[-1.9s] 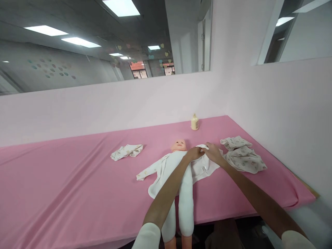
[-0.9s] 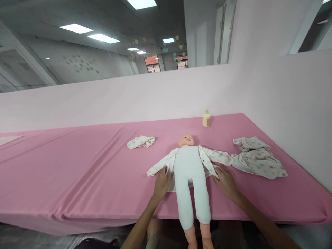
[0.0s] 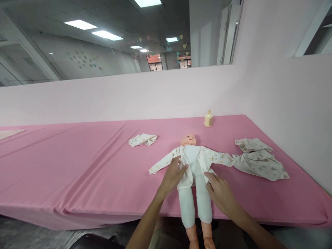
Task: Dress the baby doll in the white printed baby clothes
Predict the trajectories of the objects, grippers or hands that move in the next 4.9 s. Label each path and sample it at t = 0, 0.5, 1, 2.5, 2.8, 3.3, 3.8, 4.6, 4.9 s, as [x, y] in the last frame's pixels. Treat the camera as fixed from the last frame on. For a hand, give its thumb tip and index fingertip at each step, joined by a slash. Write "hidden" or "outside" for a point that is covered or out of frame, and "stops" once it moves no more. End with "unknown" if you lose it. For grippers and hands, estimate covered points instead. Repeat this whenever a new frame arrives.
left hand: [186, 163]/[182, 157] [183, 150]/[183, 151] [184, 148]/[184, 149] [188, 148]/[190, 149] [188, 149]/[190, 150] [187, 150]/[190, 152] [186, 147]/[188, 151] [187, 155]/[187, 153] [184, 158]/[186, 159]
right hand: [211, 185]/[202, 176] [202, 165]/[201, 163] [209, 157]/[207, 158] [191, 146]/[189, 151] [191, 148]/[188, 151] [191, 150]/[187, 149] [190, 152]/[188, 149] [194, 159]/[191, 156] [197, 159]/[194, 158]

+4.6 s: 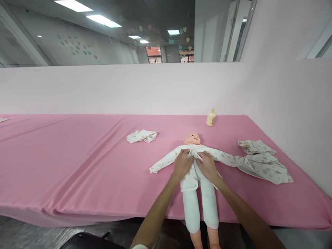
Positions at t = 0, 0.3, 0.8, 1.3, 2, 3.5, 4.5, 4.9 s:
left hand: [190, 155]/[191, 153] [188, 158]/[190, 159] [192, 154]/[193, 155] [193, 157]/[195, 158] [194, 156]/[197, 162] [193, 168]/[194, 167] [197, 170]/[200, 168] [197, 169]/[202, 170]
right hand: [198, 159]/[195, 156] [202, 159]/[199, 158] [202, 155]/[198, 154] [200, 155]/[196, 154] [200, 161]/[193, 156] [207, 172]/[205, 171] [205, 172]/[199, 167] [205, 173]/[198, 168]

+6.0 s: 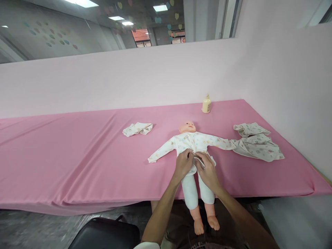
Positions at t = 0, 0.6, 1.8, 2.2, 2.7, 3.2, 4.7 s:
baby doll: [196, 167] [196, 167] [193, 160] [193, 158] [193, 158] [193, 156] [200, 196]
white printed baby shirt: [192, 145] [193, 146] [191, 142] [190, 141] stops
white printed baby pants: [137, 129] [137, 129] [137, 129] [137, 129] [137, 129] [137, 129] [140, 117]
left hand: [192, 153]/[194, 158] [191, 172]/[191, 165] [171, 150]/[175, 147] [174, 152]/[174, 153] [172, 161]/[176, 158] [170, 155]/[173, 155] [134, 111]/[137, 112]
right hand: [199, 161]/[194, 154] [208, 166]/[204, 167] [206, 137]/[206, 138] [205, 147]/[205, 146] [206, 155]/[209, 159] [207, 149]/[207, 153] [208, 146]/[208, 144]

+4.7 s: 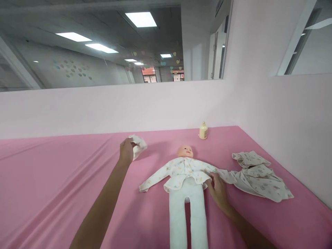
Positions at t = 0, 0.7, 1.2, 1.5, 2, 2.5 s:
white printed baby shirt: [186, 172] [191, 179] [191, 179] [191, 179] hidden hidden
white printed baby pants: [137, 145] [147, 202] [184, 203] [188, 225] [197, 221] [215, 229]
left hand: [132, 139]/[135, 141] [115, 150]/[116, 154] [172, 191]/[175, 166] [171, 199]/[178, 199] [161, 171]/[155, 186] [191, 167]/[179, 177]
right hand: [208, 179]/[208, 177] [177, 216]/[177, 186] [191, 191]/[184, 187] [190, 221]/[183, 192] [223, 197]/[213, 177] [227, 183]/[219, 165]

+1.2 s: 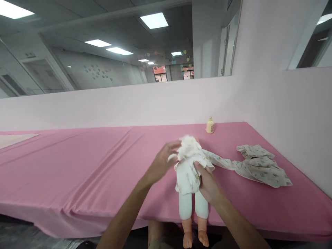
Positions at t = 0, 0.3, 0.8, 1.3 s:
white printed baby pants: [188, 165] [190, 172] [193, 158] [205, 169]
left hand: [180, 156]/[183, 144] [180, 164]/[184, 164] [173, 141]/[170, 149] [194, 142]/[185, 150]
right hand: [194, 162]/[189, 161] [192, 175]/[188, 161] [215, 161]/[209, 149] [219, 154]/[215, 143]

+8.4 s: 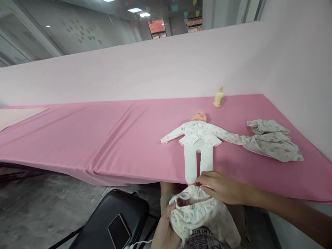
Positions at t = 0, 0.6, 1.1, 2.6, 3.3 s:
white printed baby pants: [196, 211] [184, 216] [189, 202] [182, 191] [183, 185]
left hand: [180, 201]/[185, 199] [166, 217]/[167, 224] [180, 191]/[184, 178] [188, 193]/[190, 177] [189, 193]/[197, 194]
right hand: [205, 187]/[200, 190] [195, 185]/[187, 181] [192, 177]/[181, 174] [191, 196]/[183, 192] [195, 184]/[195, 183]

